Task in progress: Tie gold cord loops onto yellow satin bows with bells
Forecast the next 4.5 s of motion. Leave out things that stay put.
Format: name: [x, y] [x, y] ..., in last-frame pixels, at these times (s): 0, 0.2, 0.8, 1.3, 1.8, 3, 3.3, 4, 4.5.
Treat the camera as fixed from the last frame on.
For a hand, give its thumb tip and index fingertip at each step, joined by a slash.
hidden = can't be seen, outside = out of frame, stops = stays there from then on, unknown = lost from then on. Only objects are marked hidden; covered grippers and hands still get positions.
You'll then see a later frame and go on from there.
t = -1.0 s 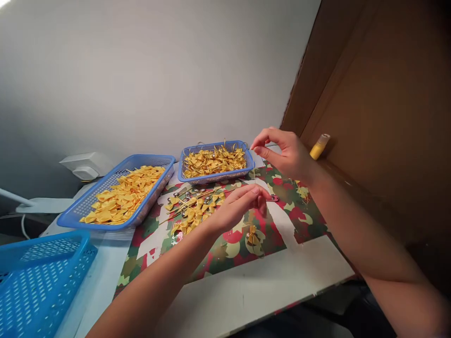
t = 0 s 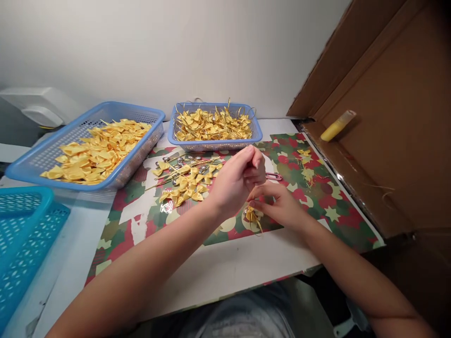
yellow satin bow with bell and gold cord loop: [251, 214] [249, 214] [248, 215] [248, 215] [250, 213] [250, 205] stops
needle with thin yellow thread: [253, 192] [250, 193] [237, 182] [233, 176] hidden hidden hidden hidden hidden
left hand: [255, 145]/[254, 169] [247, 142]/[248, 164] [213, 118]/[220, 136] [218, 126]/[212, 142] [243, 203]/[244, 196] [243, 210]/[243, 212] [246, 209]/[244, 216] [246, 219]/[243, 227] [241, 203]/[243, 203]
right hand: [248, 202]/[249, 205] [250, 207]/[252, 211] [249, 212]/[247, 215] [249, 212]/[247, 216] [248, 211]/[247, 216] [251, 208]/[252, 212] [252, 208]/[253, 213] [252, 208]/[253, 212] [261, 208]/[265, 214]

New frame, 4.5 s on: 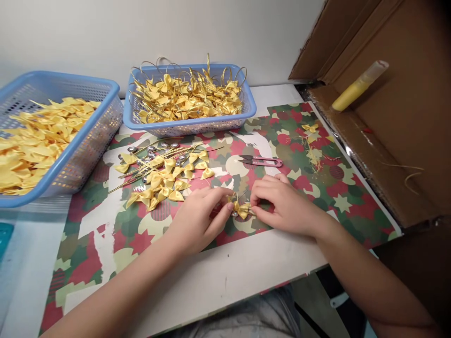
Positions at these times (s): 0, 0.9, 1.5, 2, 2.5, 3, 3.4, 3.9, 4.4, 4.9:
yellow satin bow with bell and gold cord loop: [242, 208] [238, 190] [231, 184] [231, 187] [228, 202] [228, 192] stops
left hand: [229, 203]/[233, 201] [230, 187]/[234, 189] [222, 194]/[230, 196] [221, 200]/[227, 203] [235, 203]/[228, 207] [229, 196]/[223, 202] [226, 201]/[226, 207] [232, 203]/[223, 215] [228, 194]/[222, 211] [228, 196]/[226, 212]
right hand: [256, 205]/[261, 212] [240, 193]/[244, 190] [241, 193]/[238, 192] [242, 193]/[240, 199] [239, 194]/[237, 198] [237, 196]/[239, 199] [243, 194]/[243, 204] [238, 193]/[243, 206] [238, 193]/[245, 208] [239, 197]/[244, 206]

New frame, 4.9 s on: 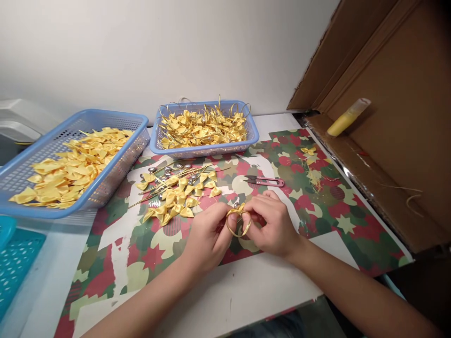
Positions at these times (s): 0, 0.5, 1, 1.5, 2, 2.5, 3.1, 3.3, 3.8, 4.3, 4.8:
yellow satin bow with bell and gold cord loop: [237, 210] [239, 215] [237, 218] [231, 210] [231, 208] [236, 215] [238, 216] [233, 212] [227, 209] stops
pink thread snips: [264, 180] [264, 180] [264, 180] [264, 180] [264, 180] [264, 180] [262, 180] [262, 181] [251, 213] stops
needle with thin yellow thread: hidden hidden [247, 212] [247, 218] [244, 218] [248, 222] [253, 226] [249, 225] [242, 227] hidden hidden
left hand: [235, 214]/[233, 229] [236, 218]/[232, 233] [227, 222]/[226, 234] [223, 212]/[218, 227] [224, 211]/[217, 229] [231, 218]/[224, 233] [233, 215]/[228, 236] [232, 212]/[230, 235] [231, 210]/[227, 234] [228, 214]/[226, 234] [228, 214]/[220, 238]
right hand: [245, 214]/[249, 223] [245, 217]/[254, 232] [245, 232]/[239, 207] [257, 218]/[252, 215] [239, 220]/[249, 221] [242, 217]/[249, 232] [261, 182]/[265, 181] [266, 184]/[267, 185] [254, 216]/[255, 218] [254, 218]/[252, 220] [258, 215]/[260, 221]

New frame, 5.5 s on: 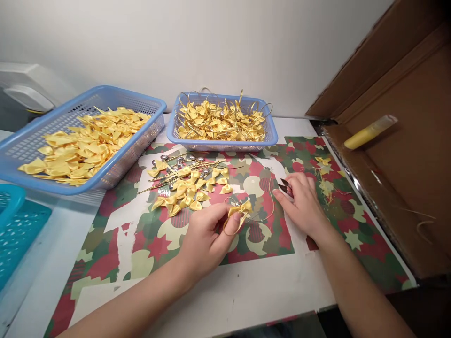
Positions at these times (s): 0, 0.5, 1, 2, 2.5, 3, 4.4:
yellow satin bow with bell and gold cord loop: [241, 209] [247, 216] [249, 220] [248, 226] [242, 215] hidden hidden
needle with thin yellow thread: [271, 199] [273, 182] [273, 182] [273, 189] [274, 186] [273, 182] [222, 200]
left hand: [237, 214]/[231, 232] [240, 224]/[241, 230] [248, 225]/[244, 239] [245, 217]/[241, 230] [235, 207]/[231, 207] [216, 112]/[211, 99] [210, 225]/[218, 206]
right hand: [276, 190]/[288, 197] [256, 225]/[258, 222] [257, 224]/[267, 240] [255, 226]/[266, 242] [265, 220]/[274, 229] [274, 199]/[279, 209] [228, 201]/[236, 210]

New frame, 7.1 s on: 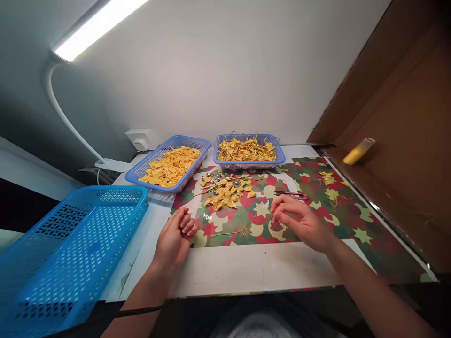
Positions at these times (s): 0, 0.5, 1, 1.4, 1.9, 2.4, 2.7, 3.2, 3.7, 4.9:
needle with thin yellow thread: [229, 233] [207, 232] [219, 214] [232, 216] [224, 226] [252, 216] [250, 210] [246, 205] [251, 215] [248, 215]
left hand: [186, 210]/[187, 212] [182, 208]/[182, 210] [183, 211]/[186, 216] [187, 220]/[184, 230] [196, 212]/[184, 216] [253, 223]/[252, 229] [248, 209]/[240, 225] [238, 196]/[236, 209] [254, 220]/[253, 224] [246, 212]/[240, 223]
right hand: [276, 211]/[277, 228] [210, 238]/[214, 251] [250, 212]/[250, 226] [262, 212]/[274, 224] [252, 230]/[254, 228] [258, 212]/[262, 218] [252, 212]/[252, 206] [254, 205]/[256, 214] [254, 215]/[252, 220] [251, 215]/[254, 218]

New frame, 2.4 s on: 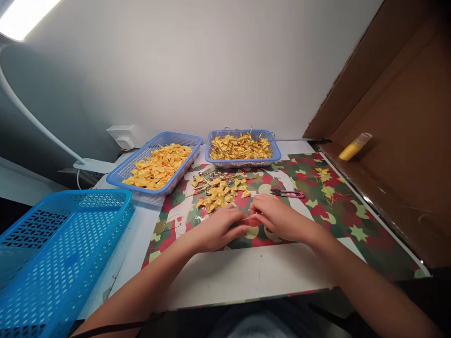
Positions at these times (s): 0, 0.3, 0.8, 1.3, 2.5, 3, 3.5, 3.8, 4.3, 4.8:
needle with thin yellow thread: [247, 219] [244, 213] [240, 208] [245, 218] [242, 218] [240, 220] stops
left hand: [247, 227]/[247, 233] [242, 212]/[233, 229] [231, 198]/[229, 213] [248, 223]/[247, 226] [240, 215]/[234, 227] [237, 213]/[232, 225] [237, 218]/[232, 228] [236, 219]/[231, 227] [237, 222]/[230, 226] [237, 220]/[233, 224]
right hand: [252, 213]/[257, 221] [246, 215]/[246, 208] [249, 208]/[251, 216] [248, 218]/[246, 223] [245, 218]/[249, 221] [242, 222]/[248, 219] [242, 221]/[248, 225] [240, 222]/[246, 224] [241, 221]/[248, 222] [240, 220]/[245, 221]

